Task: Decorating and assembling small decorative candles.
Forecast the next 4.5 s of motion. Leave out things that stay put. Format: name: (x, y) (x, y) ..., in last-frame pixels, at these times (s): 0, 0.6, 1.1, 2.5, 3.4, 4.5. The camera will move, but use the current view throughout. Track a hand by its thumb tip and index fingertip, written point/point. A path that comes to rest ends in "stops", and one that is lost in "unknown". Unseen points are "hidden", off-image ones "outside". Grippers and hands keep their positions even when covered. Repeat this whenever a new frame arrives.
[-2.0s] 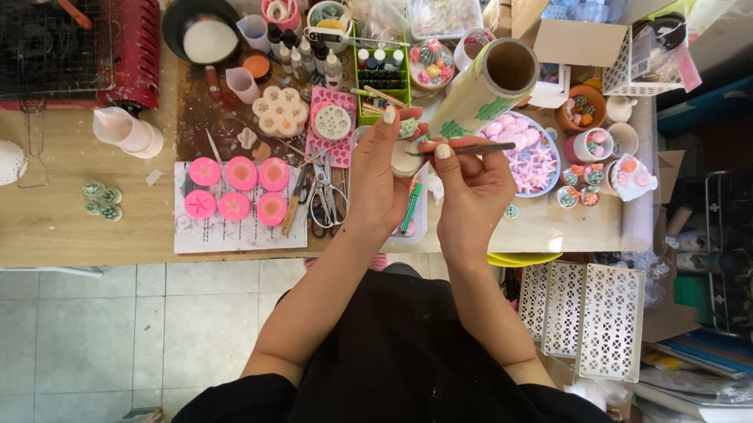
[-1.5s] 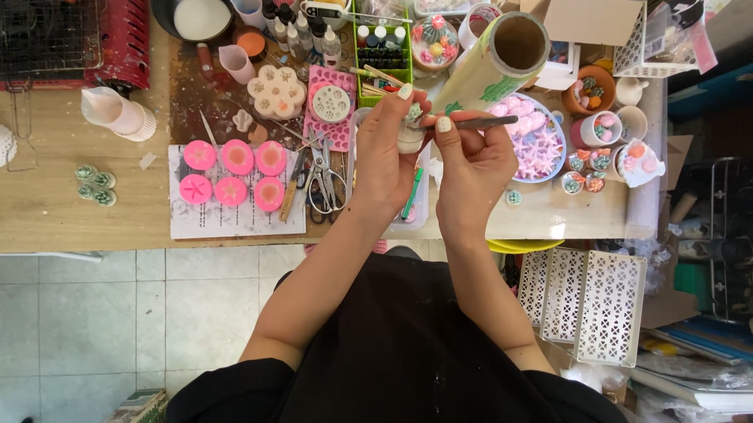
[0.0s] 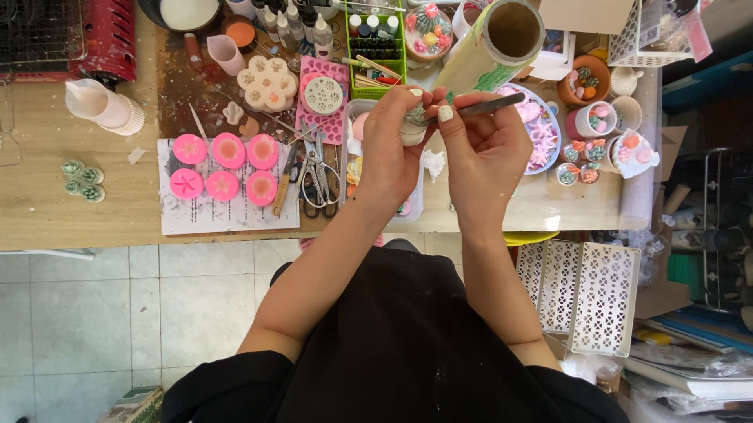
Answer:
metal tweezers: (478, 108) (474, 111) (480, 119) (484, 113) (489, 121) (491, 128)
left hand: (410, 95)/(418, 97) (410, 92)/(424, 100) (406, 95)/(426, 96) (411, 87)/(422, 97) (422, 94)/(425, 89) (430, 101)/(427, 75)
right hand: (445, 108)/(460, 100) (440, 109)/(453, 105) (449, 113)/(463, 109) (450, 111)/(465, 107) (455, 115)/(471, 113) (458, 120)/(477, 119)

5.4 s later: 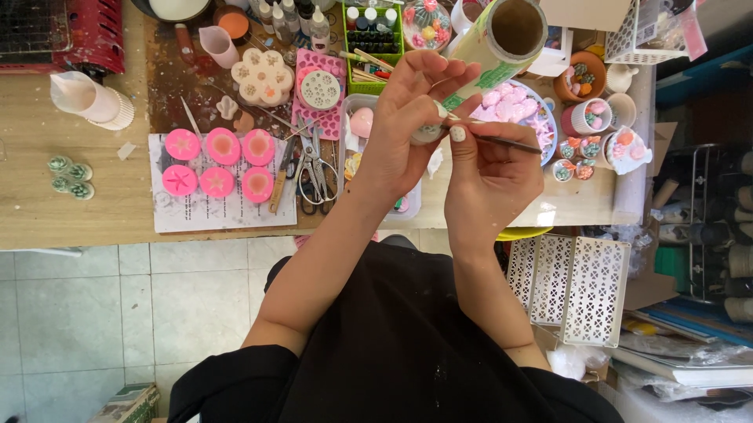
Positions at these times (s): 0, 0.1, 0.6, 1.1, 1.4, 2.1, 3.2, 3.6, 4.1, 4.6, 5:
white tealight candle in clear cup: (426, 132) (427, 132) (419, 127) (415, 144) (416, 153) (418, 164) (417, 184) (419, 182) (405, 170) (423, 187) (417, 185)
green wax succulent: (433, 123) (433, 125) (419, 122) (421, 151) (422, 160) (423, 170) (421, 190) (423, 188) (410, 178) (428, 190) (430, 182)
metal tweezers: (495, 140) (495, 140) (488, 147) (505, 207) (490, 230) (494, 231) (488, 254) (498, 241) (573, 204) (489, 202) (472, 185)
left hand: (437, 114)/(439, 66) (438, 114)/(439, 66) (409, 69)/(428, 102) (390, 86)/(421, 131) (383, 96)/(422, 133) (377, 108)/(423, 145) (377, 143)/(422, 172) (379, 133)/(420, 159) (370, 107)/(406, 144) (405, 119)/(444, 146) (397, 117)/(446, 148)
right hand: (457, 126)/(479, 124) (459, 126)/(481, 126) (455, 143)/(478, 137) (478, 184)/(505, 184) (460, 207)/(484, 209) (458, 210)/(484, 213) (446, 221)/(468, 225) (463, 217)/(494, 223) (567, 194)/(591, 197) (437, 215)/(459, 170) (435, 202)/(445, 165)

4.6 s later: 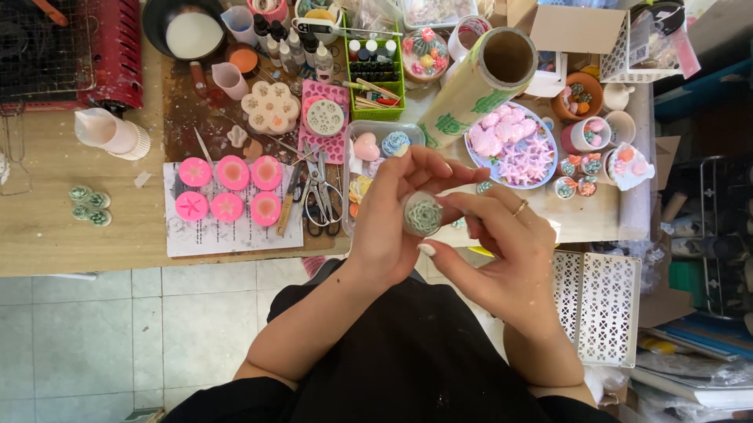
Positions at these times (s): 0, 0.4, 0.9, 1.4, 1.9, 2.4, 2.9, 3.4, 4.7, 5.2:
white tealight candle in clear cup: (420, 213) (414, 211) (423, 214) (426, 214) (411, 216) (412, 222) (421, 228) (418, 229) (419, 229) (425, 221)
green wax succulent: (425, 215) (426, 208) (438, 211) (441, 210) (426, 216) (427, 223) (423, 233) (420, 234) (486, 198) (443, 186)
metal tweezers: (482, 226) (465, 210) (474, 193) (478, 197) (472, 202) (471, 210) (472, 237) (470, 244) hidden hidden
left hand: (401, 150)/(438, 175) (394, 149)/(440, 176) (416, 198)/(437, 157) (422, 192)/(440, 159) (401, 161)/(447, 164) (418, 178)/(449, 170) (405, 168)/(451, 175) (395, 179)/(443, 186) (429, 184)/(449, 180) (421, 170)/(453, 171)
right hand: (433, 239)/(452, 196) (432, 226)/(440, 191) (451, 219)/(445, 192) (450, 219)/(444, 182) (435, 239)/(437, 199) (432, 249)/(435, 207) (424, 255)/(436, 214) (420, 258)/(433, 219) (492, 211)/(502, 185) (490, 210)/(496, 195)

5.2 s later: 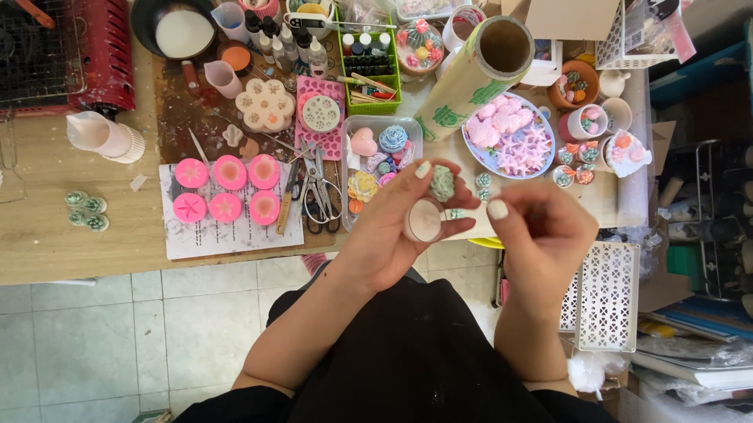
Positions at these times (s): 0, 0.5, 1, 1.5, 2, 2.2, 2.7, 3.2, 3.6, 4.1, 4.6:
white tealight candle in clear cup: (424, 220) (428, 232) (399, 204) (309, 222) (364, 244) (359, 241) (289, 209) (211, 220) (210, 227) (193, 243) (222, 213)
green wax succulent: (441, 183) (453, 192) (402, 161) (315, 200) (374, 227) (375, 219) (407, 169) hidden hidden hidden hidden
metal tweezers: hidden (459, 240) hidden hidden hidden hidden hidden (458, 182) stops
knife with tan handle: (287, 202) (287, 202) (287, 202) (287, 202) (287, 202) (287, 202) (287, 202) (287, 202) (287, 202) (275, 203) (320, 199)
left hand: (418, 168)/(451, 169) (436, 183)/(456, 175) (377, 152)/(414, 149) (306, 196)/(317, 192) (369, 223)/(375, 223) (362, 219)/(368, 221) (279, 198)/(289, 196) (185, 211)/(213, 201) (184, 227)/(207, 215) (165, 244)/(191, 233) (194, 221)/(216, 191)
right hand: (489, 206)/(495, 191) (440, 239)/(437, 220) (481, 188)/(480, 196) (417, 210)/(412, 212) (373, 233)/(376, 223) (374, 228)/(377, 219) (404, 176)/(412, 171) (455, 182)/(460, 173) (311, 203)/(309, 199) (301, 211)/(293, 202) (352, 201)/(357, 189)

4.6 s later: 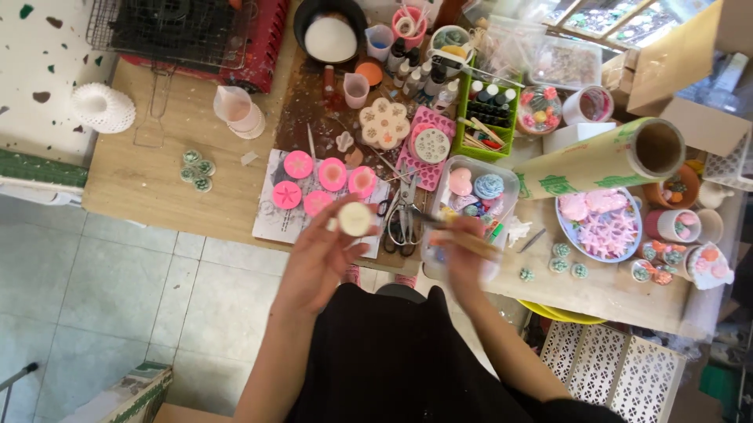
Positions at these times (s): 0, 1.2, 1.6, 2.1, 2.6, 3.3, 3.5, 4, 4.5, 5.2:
white tealight candle in clear cup: (354, 219) (602, 340) (619, 346) (624, 351) (632, 378) outside outside outside outside outside
knife with tan handle: (447, 233) outside outside outside outside outside outside outside outside outside
left hand: (332, 220)/(351, 196) (593, 363)/(620, 312) (617, 362)/(636, 323) (614, 362)/(640, 329) (624, 386)/(651, 362) outside outside outside outside outside
right hand: (444, 234)/(454, 225) outside outside outside outside outside outside outside outside outside

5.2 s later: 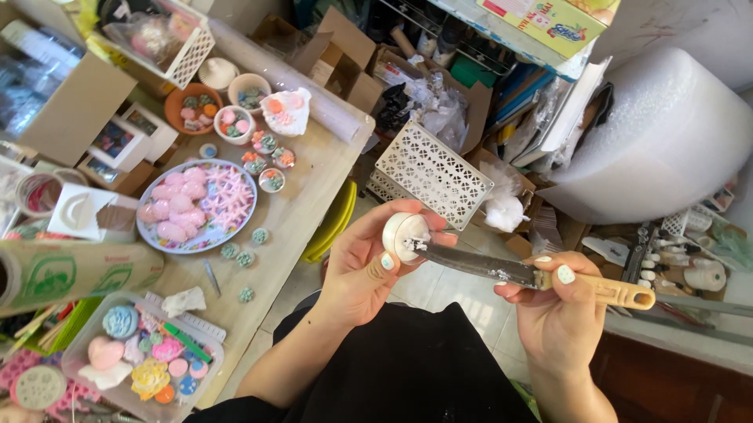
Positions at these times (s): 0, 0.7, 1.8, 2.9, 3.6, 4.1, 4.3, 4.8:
white tealight candle in clear cup: (406, 237) (328, 312) outside outside outside outside outside outside
knife with tan handle: (535, 277) (493, 286) (345, 421) outside outside outside stops
left hand: (391, 261)/(416, 208) (308, 335)/(322, 277) outside outside outside outside outside outside
right hand: (567, 273)/(544, 268) (516, 273)/(493, 278) (360, 407)/(343, 412) outside outside outside outside outside

